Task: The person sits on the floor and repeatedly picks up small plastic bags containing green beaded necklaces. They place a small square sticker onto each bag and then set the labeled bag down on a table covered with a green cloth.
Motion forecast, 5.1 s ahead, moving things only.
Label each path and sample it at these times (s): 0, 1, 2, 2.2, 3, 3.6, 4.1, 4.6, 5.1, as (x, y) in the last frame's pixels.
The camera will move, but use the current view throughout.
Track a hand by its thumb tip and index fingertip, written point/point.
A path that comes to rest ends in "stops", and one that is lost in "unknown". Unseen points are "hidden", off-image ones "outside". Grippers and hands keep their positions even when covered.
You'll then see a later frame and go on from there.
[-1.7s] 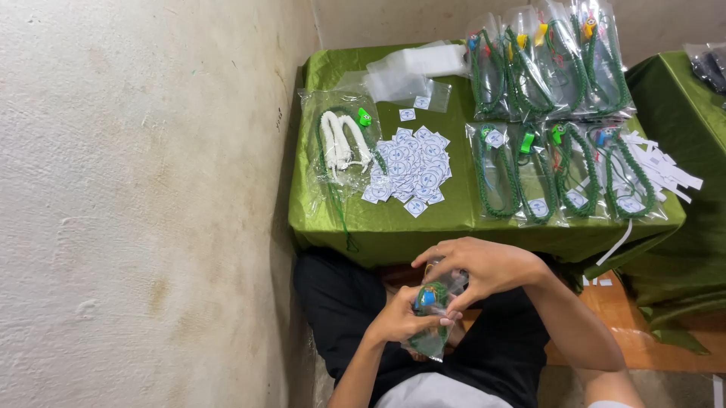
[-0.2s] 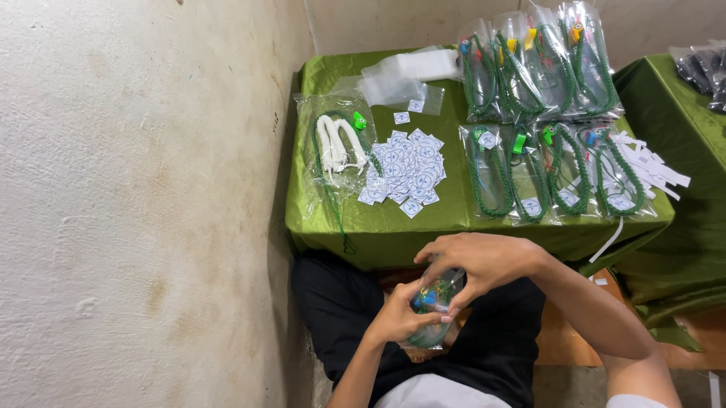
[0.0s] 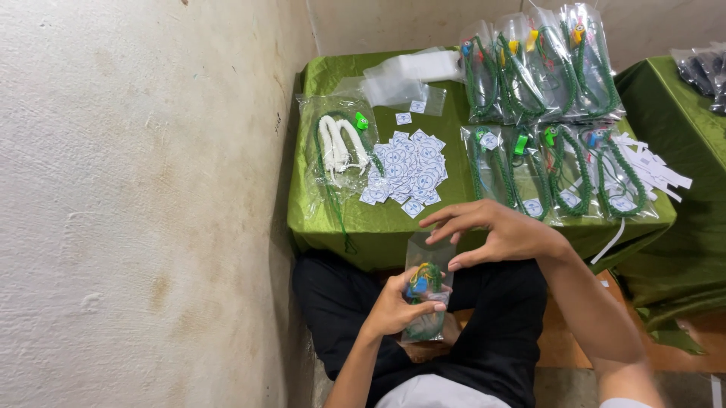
bagged green cord with blue whistle: (427, 290) (471, 245) (479, 251) (480, 246) (479, 246) (479, 181) (473, 181) (466, 171) (466, 171)
left hand: (442, 309)/(443, 284) (422, 213)/(418, 199) (416, 203)/(425, 192) (417, 204)/(421, 204) (419, 190)/(417, 178) (455, 215)/(444, 195) (455, 220)/(452, 202) (459, 220)/(454, 200) (454, 216)/(450, 199)
right hand: (453, 271)/(429, 244) (456, 212)/(451, 209) (462, 205)/(458, 200) (460, 203)/(455, 206) (445, 197)/(451, 170) (461, 137)/(475, 116) (448, 138)/(458, 119) (513, 86)/(533, 59) (552, 88)/(547, 86)

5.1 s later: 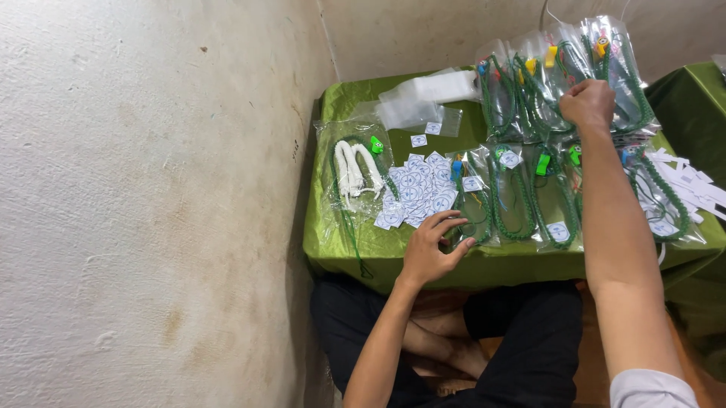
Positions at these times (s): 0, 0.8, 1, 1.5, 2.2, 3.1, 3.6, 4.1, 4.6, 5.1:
bagged green cord with yellow whistle: (542, 91) (491, 179) (463, 207) (474, 255) (454, 296) (416, 295) (429, 290) (437, 293) stops
small square white logo sticker: hidden hidden hidden hidden hidden hidden (446, 189) (443, 191) (444, 203) (447, 247)
left hand: (471, 241)/(467, 223) (431, 212)/(441, 189) (439, 210)/(444, 188) (456, 251)/(454, 230) (459, 260)/(454, 250) (434, 283)/(425, 259) (439, 282)/(433, 259) (446, 286)/(441, 260) (453, 290)/(444, 258) (455, 292)/(447, 264)
right hand: (573, 103)/(567, 100) (510, 202)/(508, 201) (478, 237)/(474, 239) (453, 230)/(468, 190) (465, 222)/(479, 201) (447, 186)/(447, 172) (441, 198)/(441, 186) (445, 181)/(444, 174) (455, 200)/(446, 192) (456, 224)/(441, 225)

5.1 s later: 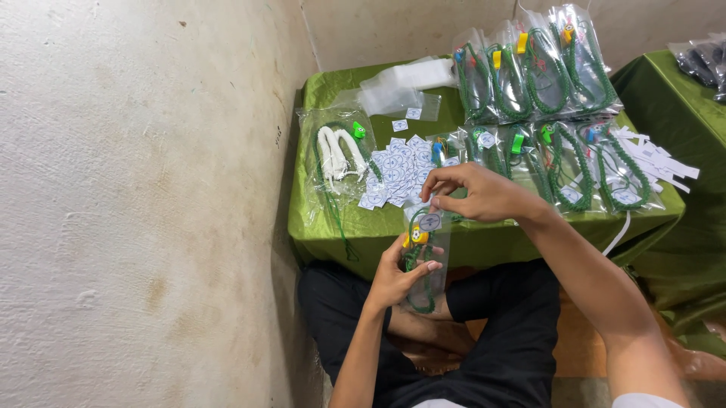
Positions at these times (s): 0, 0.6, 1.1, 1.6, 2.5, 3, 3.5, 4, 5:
bagged green cord with yellow whistle: (424, 256) (427, 255) (422, 234) (409, 232) (419, 226) (414, 228) (418, 248) (412, 257) (548, 214)
small square white logo sticker: (430, 222) (437, 242) (426, 261) hidden hidden hidden (426, 282) (405, 292) (563, 276)
left hand: (439, 267)/(431, 241) (441, 268)/(431, 236) (414, 216)/(394, 207) (407, 214)/(403, 227) (404, 213)/(407, 203) (394, 213)/(402, 206) (398, 219)/(402, 216) (391, 223)/(397, 222) (392, 241)/(392, 227)
right hand: (438, 199)/(424, 201) (438, 205)/(428, 201) (441, 212)/(426, 199) (452, 225)/(456, 207) (446, 209)/(448, 202) (443, 204)/(440, 202) (445, 211)/(442, 211) (411, 265)/(412, 215) (547, 178)/(542, 161)

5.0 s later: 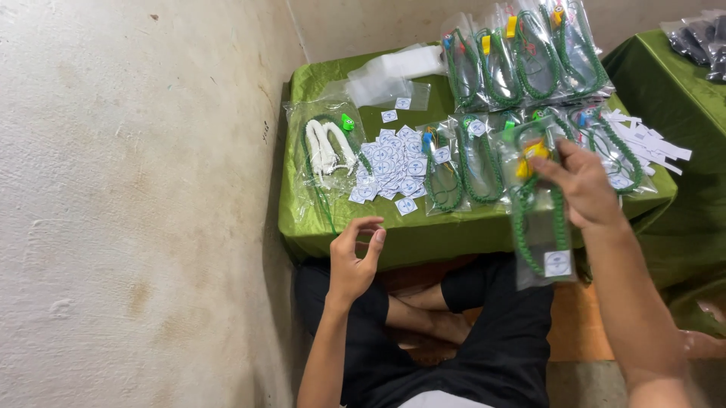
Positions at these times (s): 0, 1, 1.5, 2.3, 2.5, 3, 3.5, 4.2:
bagged green cord with yellow whistle: (540, 202) (610, 153) (611, 154) (467, 242) (458, 239) (449, 248) (461, 241) (448, 246)
small square white logo sticker: (557, 263) (624, 185) (624, 192) (466, 287) (456, 288) (431, 292) hidden hidden
left hand: (384, 235)/(382, 221) (380, 283)/(385, 282) (388, 286)/(394, 284) (448, 222)/(418, 208) (441, 228)/(419, 229) (424, 234)/(438, 219) (432, 239)/(417, 201) (422, 235)/(426, 240)
right hand: (538, 165)/(533, 148) (595, 122)/(620, 116) (597, 115)/(619, 84) (478, 236)/(516, 214) (460, 251)/(481, 235) (481, 239)/(486, 233) (476, 235)/(479, 233) (475, 235)/(475, 231)

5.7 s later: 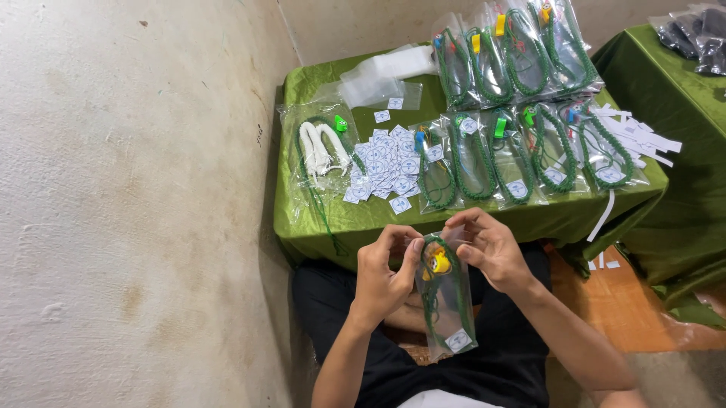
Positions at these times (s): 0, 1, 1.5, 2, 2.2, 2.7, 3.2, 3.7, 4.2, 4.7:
bagged green cord with yellow whistle: (446, 292) (590, 188) (607, 152) (594, 153) stops
bagged green cord with blue whistle and red string: (454, 66) (454, 66) (454, 66) (454, 66) (454, 66) (454, 66) (454, 66) (454, 66) (450, 67) (440, 71)
small square white logo sticker: (458, 340) (605, 238) (613, 182) (609, 184) stops
left hand: (421, 240)/(422, 239) (413, 254)/(414, 250) (390, 288)/(395, 287) (387, 290)/(392, 289) (386, 290)/(391, 290) (386, 288)/(390, 288) (388, 288)/(393, 288) stops
right hand: (453, 246)/(450, 223) (586, 134)/(587, 121) (597, 107)/(612, 105) (592, 108)/(600, 110) (592, 103)/(600, 108) (594, 76)/(607, 82) (477, 86)/(486, 83) (451, 99)/(471, 98) (455, 92)/(472, 95) (446, 95)/(450, 83)

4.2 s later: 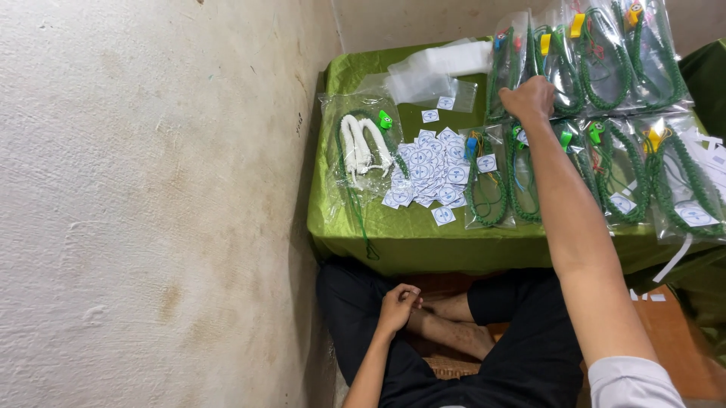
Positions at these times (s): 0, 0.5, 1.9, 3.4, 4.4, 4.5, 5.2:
bagged green cord with blue whistle and red string: (507, 66) (499, 70) (412, 251) (454, 312) (445, 307) (445, 307) (443, 300)
small square white logo sticker: hidden hidden hidden (442, 157) (455, 255) (452, 259) (446, 267)
left hand: (414, 293)/(420, 293) (414, 293)/(419, 293) (421, 270)/(421, 242) (447, 320)/(457, 296) (437, 316)/(445, 290) stops
right hand: (504, 92)/(523, 97) (497, 95)/(502, 82) (446, 295)/(446, 286) (442, 156)/(440, 149) (462, 249)/(455, 245) (460, 250)/(451, 248) (462, 267)/(444, 234)

